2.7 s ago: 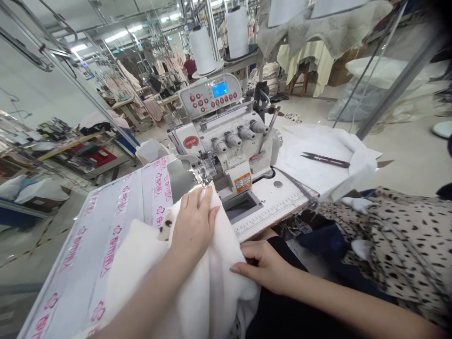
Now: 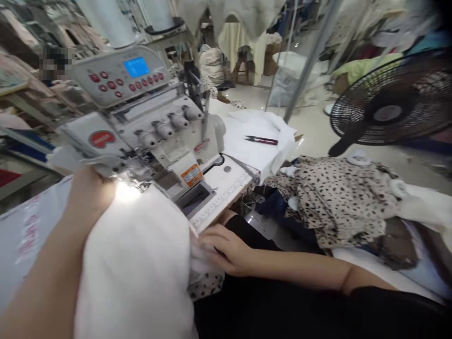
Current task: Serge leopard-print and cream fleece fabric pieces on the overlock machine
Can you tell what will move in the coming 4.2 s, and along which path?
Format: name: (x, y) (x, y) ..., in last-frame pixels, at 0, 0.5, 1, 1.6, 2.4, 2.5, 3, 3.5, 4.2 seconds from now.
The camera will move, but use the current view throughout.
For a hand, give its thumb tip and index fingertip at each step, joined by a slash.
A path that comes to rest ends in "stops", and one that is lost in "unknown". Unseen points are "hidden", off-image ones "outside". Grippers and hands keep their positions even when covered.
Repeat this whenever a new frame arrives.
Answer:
cream fleece and leopard-print fabric piece: (138, 268) (133, 265) stops
black smartphone: hidden hidden (278, 218) (247, 300) (243, 290) (241, 291) (232, 290) (232, 290) (228, 290)
right hand: (209, 246)/(200, 238) (245, 204)/(245, 201) (296, 225)/(288, 228) outside (270, 305)/(252, 290) (273, 270)/(254, 252) (270, 324)/(251, 300) outside/(247, 311) outside/(241, 316)

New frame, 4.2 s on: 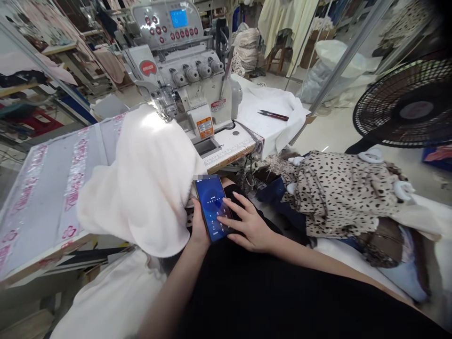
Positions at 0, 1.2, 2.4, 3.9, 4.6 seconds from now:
right hand: (230, 237)/(220, 219) (238, 229)/(230, 210) (239, 228)/(231, 214) (241, 230)/(233, 216) (234, 234)/(226, 219)

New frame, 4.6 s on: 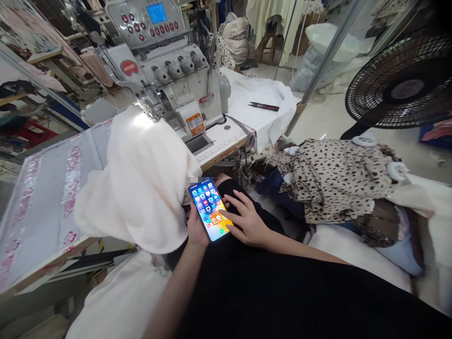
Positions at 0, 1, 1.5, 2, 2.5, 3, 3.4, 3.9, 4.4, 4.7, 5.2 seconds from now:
right hand: (229, 227)/(221, 213) (237, 223)/(229, 211) (236, 224)/(228, 212) (234, 226)/(226, 215) (231, 227)/(221, 211) (235, 226)/(227, 210) (236, 226)/(227, 214) (236, 220)/(230, 205) (236, 224)/(230, 208) (236, 225)/(229, 211) (226, 213)/(221, 198)

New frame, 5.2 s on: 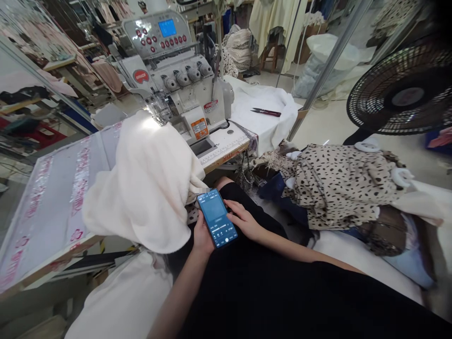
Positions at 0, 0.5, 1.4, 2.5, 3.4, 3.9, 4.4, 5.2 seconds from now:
right hand: (228, 215)/(223, 200) (234, 223)/(227, 209) (235, 214)/(227, 203) stops

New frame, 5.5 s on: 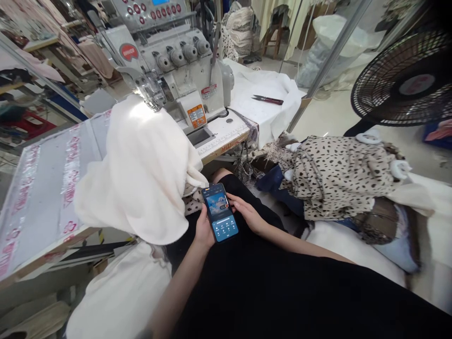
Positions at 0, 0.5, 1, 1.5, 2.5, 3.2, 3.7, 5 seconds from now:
black smartphone: (220, 213) (220, 212) (223, 209) (229, 199) (237, 193) (237, 192) (239, 191) (255, 175)
left hand: (206, 204)/(224, 202) (205, 204)/(222, 202) (208, 201)/(224, 199) (217, 190)/(234, 190) (225, 184)/(238, 184) (226, 184)/(239, 183) (226, 183)/(240, 183) (242, 165)/(239, 169)
right hand: (235, 202)/(226, 194) (234, 203)/(225, 194) (236, 200)/(228, 193) (248, 193)/(242, 189) (249, 188)/(243, 183) (250, 187)/(244, 183) (250, 186)/(245, 183) (264, 177)/(262, 177)

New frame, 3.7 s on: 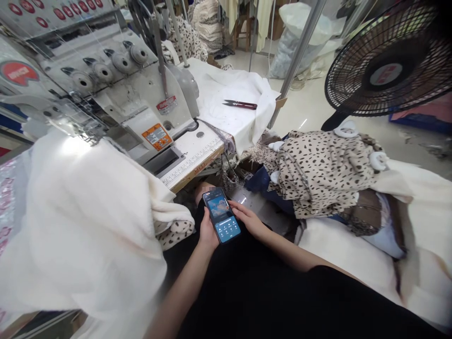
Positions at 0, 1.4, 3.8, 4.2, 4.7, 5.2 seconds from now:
black smartphone: (222, 215) (240, 186) hidden (226, 178) (229, 182) hidden
left hand: (207, 207)/(223, 204) (226, 175)/(223, 179) unknown
right hand: (233, 209)/(228, 203) (249, 188)/(248, 189) (228, 177)/(228, 180) stops

